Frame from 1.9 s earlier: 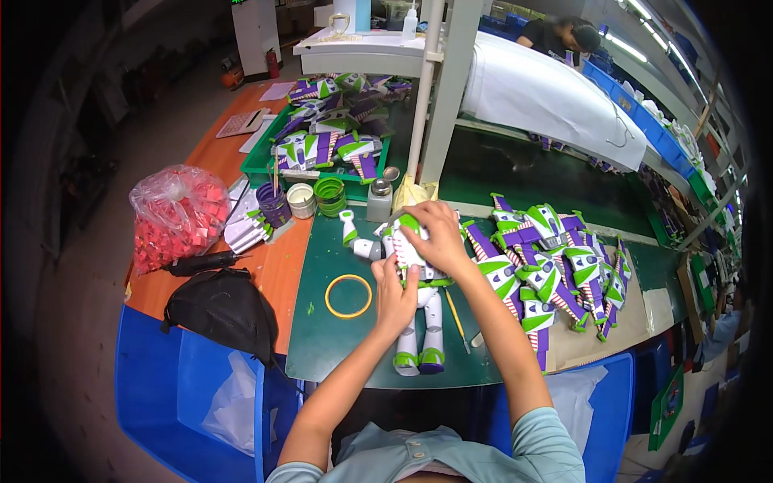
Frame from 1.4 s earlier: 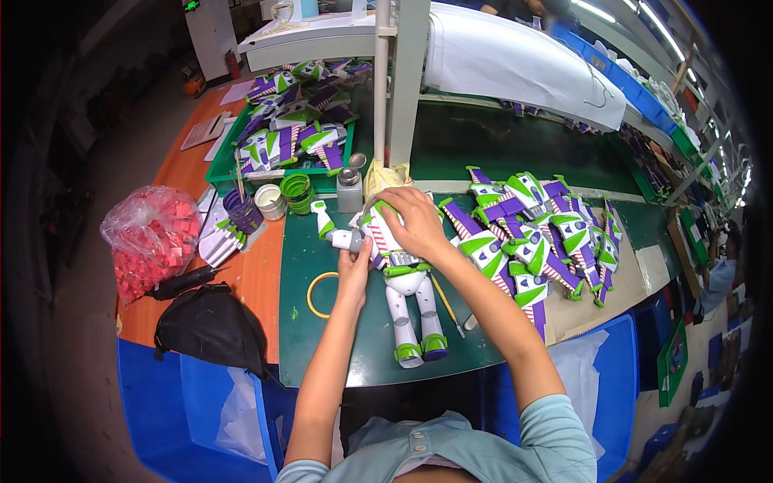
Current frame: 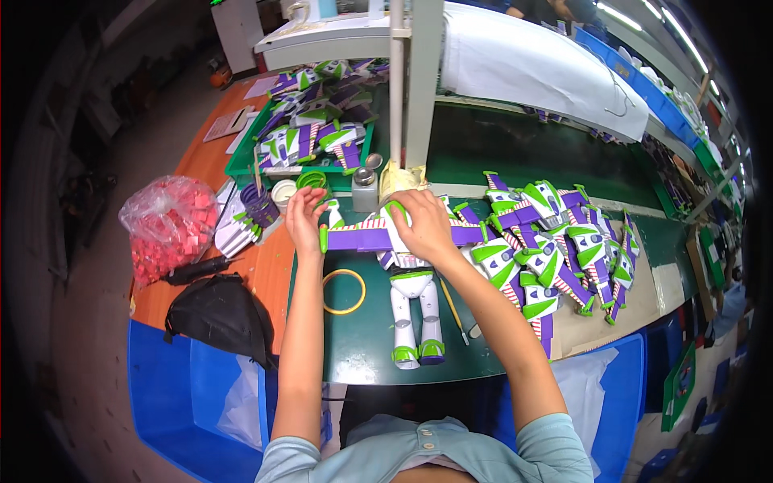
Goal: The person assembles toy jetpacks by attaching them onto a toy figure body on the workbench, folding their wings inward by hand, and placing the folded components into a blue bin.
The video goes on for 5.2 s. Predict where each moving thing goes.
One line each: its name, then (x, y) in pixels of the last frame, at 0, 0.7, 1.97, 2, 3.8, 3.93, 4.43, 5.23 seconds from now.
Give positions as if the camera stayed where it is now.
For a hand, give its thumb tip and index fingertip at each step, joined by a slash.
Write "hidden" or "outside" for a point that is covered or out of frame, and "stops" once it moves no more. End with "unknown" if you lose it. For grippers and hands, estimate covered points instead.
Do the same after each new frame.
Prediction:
white, green and purple toy jetpack: (399, 235) (454, 228) outside outside hidden hidden hidden hidden
white, green and purple toy jetpack: (543, 260) (543, 260) (543, 260) (543, 260) (435, 306) (430, 312) (409, 295) (408, 230)
left hand: (298, 196)/(309, 188) (396, 231)/(402, 213) (504, 342)/(505, 316) (501, 336)/(502, 311) (332, 278)/(334, 310) (343, 272)/(357, 293) (341, 271)/(380, 265) (370, 237)/(369, 232)
right hand: (396, 211)/(397, 201) (481, 225)/(475, 208) (522, 473)/(527, 474) (517, 475)/(523, 475) (474, 291)/(475, 262) (430, 321)/(425, 288) (411, 319)/(416, 280) (406, 214)/(403, 187)

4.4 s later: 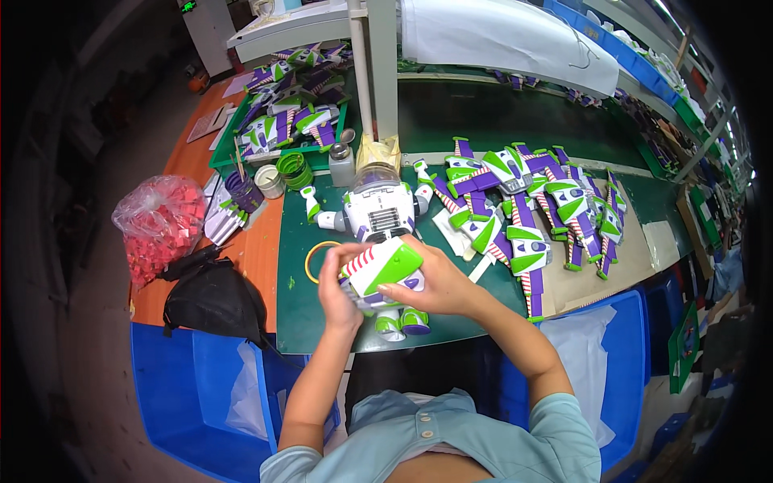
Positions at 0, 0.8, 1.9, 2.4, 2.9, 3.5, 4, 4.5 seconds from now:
white, green and purple toy jetpack: (384, 273) (382, 214) (371, 207) (372, 208) (390, 200) (397, 222) (567, 358) (537, 341)
left hand: (315, 256)/(353, 246) (346, 225)/(345, 221) (350, 221)/(335, 210) (264, 199)/(273, 190) (370, 204)/(371, 191) (402, 246)/(361, 220) (513, 341)/(516, 314) (543, 284)/(540, 277)
right hand: (386, 294)/(386, 256) (376, 197)/(370, 172) (363, 185)/(359, 172) (365, 185)/(362, 175) (435, 156)/(434, 150) (443, 233)/(445, 216) (584, 351)/(577, 348) (556, 325)/(555, 324)

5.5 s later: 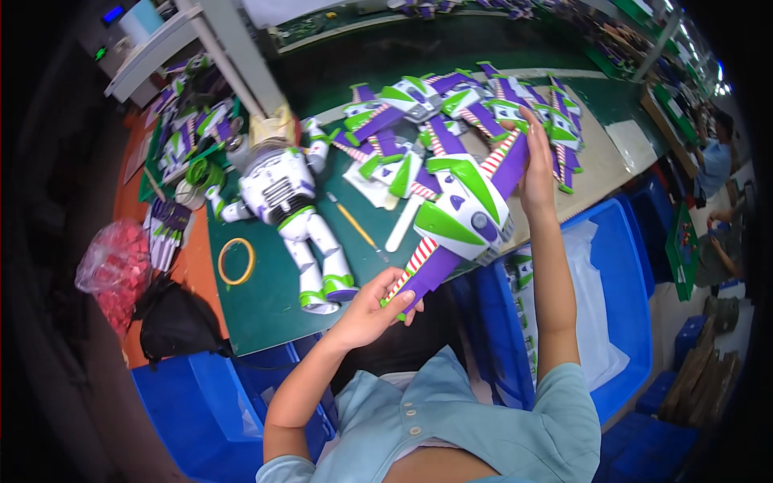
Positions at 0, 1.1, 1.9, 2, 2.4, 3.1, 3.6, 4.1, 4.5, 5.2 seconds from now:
white, green and purple toy jetpack: (464, 208) (342, 210) (333, 180) (304, 240) (292, 186) (295, 184) (288, 180) (286, 176) (288, 178) (479, 311)
left hand: (415, 293)/(417, 287) (230, 235)/(252, 256) (227, 266)/(267, 223) (229, 262)/(257, 228) (251, 227)/(258, 215) (264, 200)/(263, 195) (219, 215)/(221, 207) (260, 186)/(256, 167) (255, 196)/(246, 180) (475, 318)/(475, 264)
right hand: (534, 133)/(518, 119) (432, 159)/(426, 157) (302, 201)/(307, 183) (284, 237)/(285, 208) (258, 186)/(248, 155) (256, 164)/(253, 150) (258, 161)/(258, 150) (276, 138)/(275, 131) (326, 153)/(316, 140) (484, 324)/(482, 285)

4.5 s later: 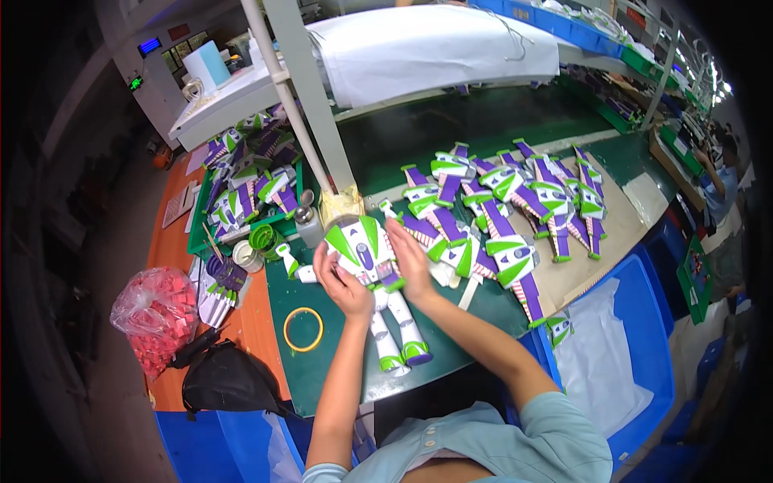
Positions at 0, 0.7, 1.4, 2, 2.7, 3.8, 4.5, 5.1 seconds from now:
white, green and purple toy jetpack: (364, 251) (534, 365) (580, 320) stops
white, green and purple toy jetpack: (511, 258) (511, 258) (511, 258) (503, 259) (440, 294) (439, 342) (367, 275) (366, 255)
left hand: (342, 267)/(333, 251) (533, 370)/(533, 327) (523, 301)/(503, 293) (517, 316)/(511, 300) (408, 368)/(415, 351) (382, 331)/(408, 301) (337, 298)/(343, 284) (342, 267)/(341, 261)
right hand: (405, 232)/(394, 219) (540, 374)/(539, 344) (589, 324)/(586, 323) (718, 363)/(703, 367) unknown

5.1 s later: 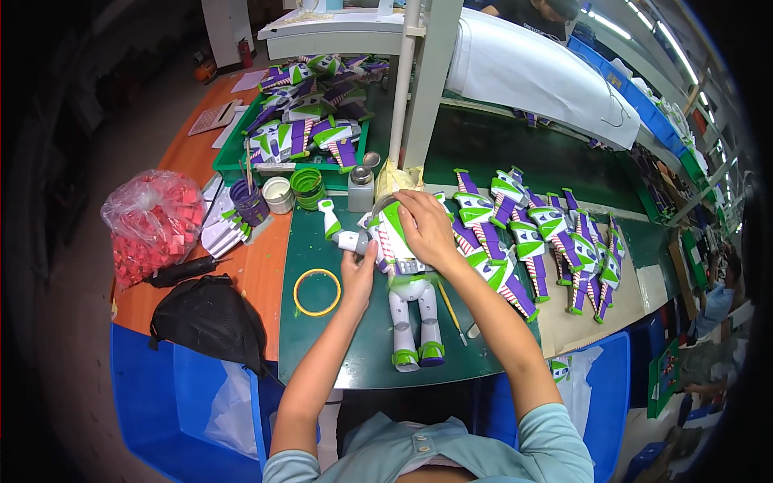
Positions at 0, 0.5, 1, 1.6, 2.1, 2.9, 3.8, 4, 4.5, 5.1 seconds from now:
white, green and purple toy jetpack: (402, 239) (399, 236) (410, 232) (436, 266) (497, 324) (519, 348) (522, 351) (521, 352) (524, 353) (527, 356)
left hand: (374, 242)/(372, 235) (286, 217)/(299, 210) (393, 237)/(395, 220) (436, 303)/(396, 263) (492, 352)/(468, 301) (505, 363)/(503, 329) (511, 348)/(518, 340) (513, 349)/(517, 341) (521, 353)/(525, 341) (522, 353)/(529, 340)
right hand: (405, 211)/(402, 195) (404, 209)/(404, 197) (453, 200)/(446, 195) (461, 291)/(480, 256) (549, 321)/(559, 303) (518, 368)/(540, 321) (511, 363)/(545, 323) (510, 364)/(540, 322) (513, 366)/(541, 324) (519, 369)/(546, 328)

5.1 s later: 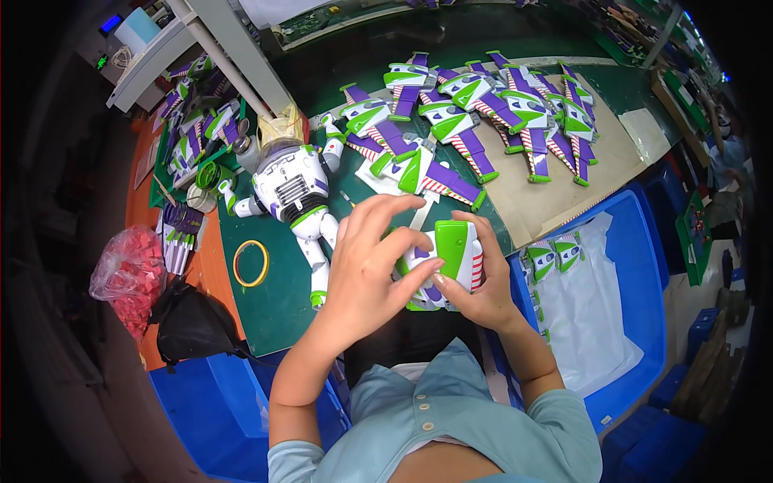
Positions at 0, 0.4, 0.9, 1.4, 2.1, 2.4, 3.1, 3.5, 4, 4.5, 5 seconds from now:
white, green and purple toy jetpack: (437, 262) (438, 267) (426, 268) (406, 263) (407, 270) (397, 270) (403, 255) (397, 254) (392, 259) (388, 264) (467, 296)
left hand: (424, 261)/(420, 242) (420, 266)/(397, 216) (436, 291)/(398, 236) (418, 290)/(368, 241) (420, 305)/(371, 260) (411, 303)/(357, 262) (414, 285)/(388, 274) (409, 281)/(367, 257) (407, 291)/(352, 251) (402, 293)/(347, 253) (461, 321)/(444, 248)
right hand: (440, 280)/(459, 218) (456, 272)/(477, 207) (468, 245)/(471, 220) (444, 271)/(455, 266) (441, 271)/(449, 264) (434, 276)/(446, 271) (435, 260)/(442, 248) (436, 253)/(442, 244) (430, 257)/(441, 249) (428, 262)/(440, 256) (482, 309)/(486, 271)

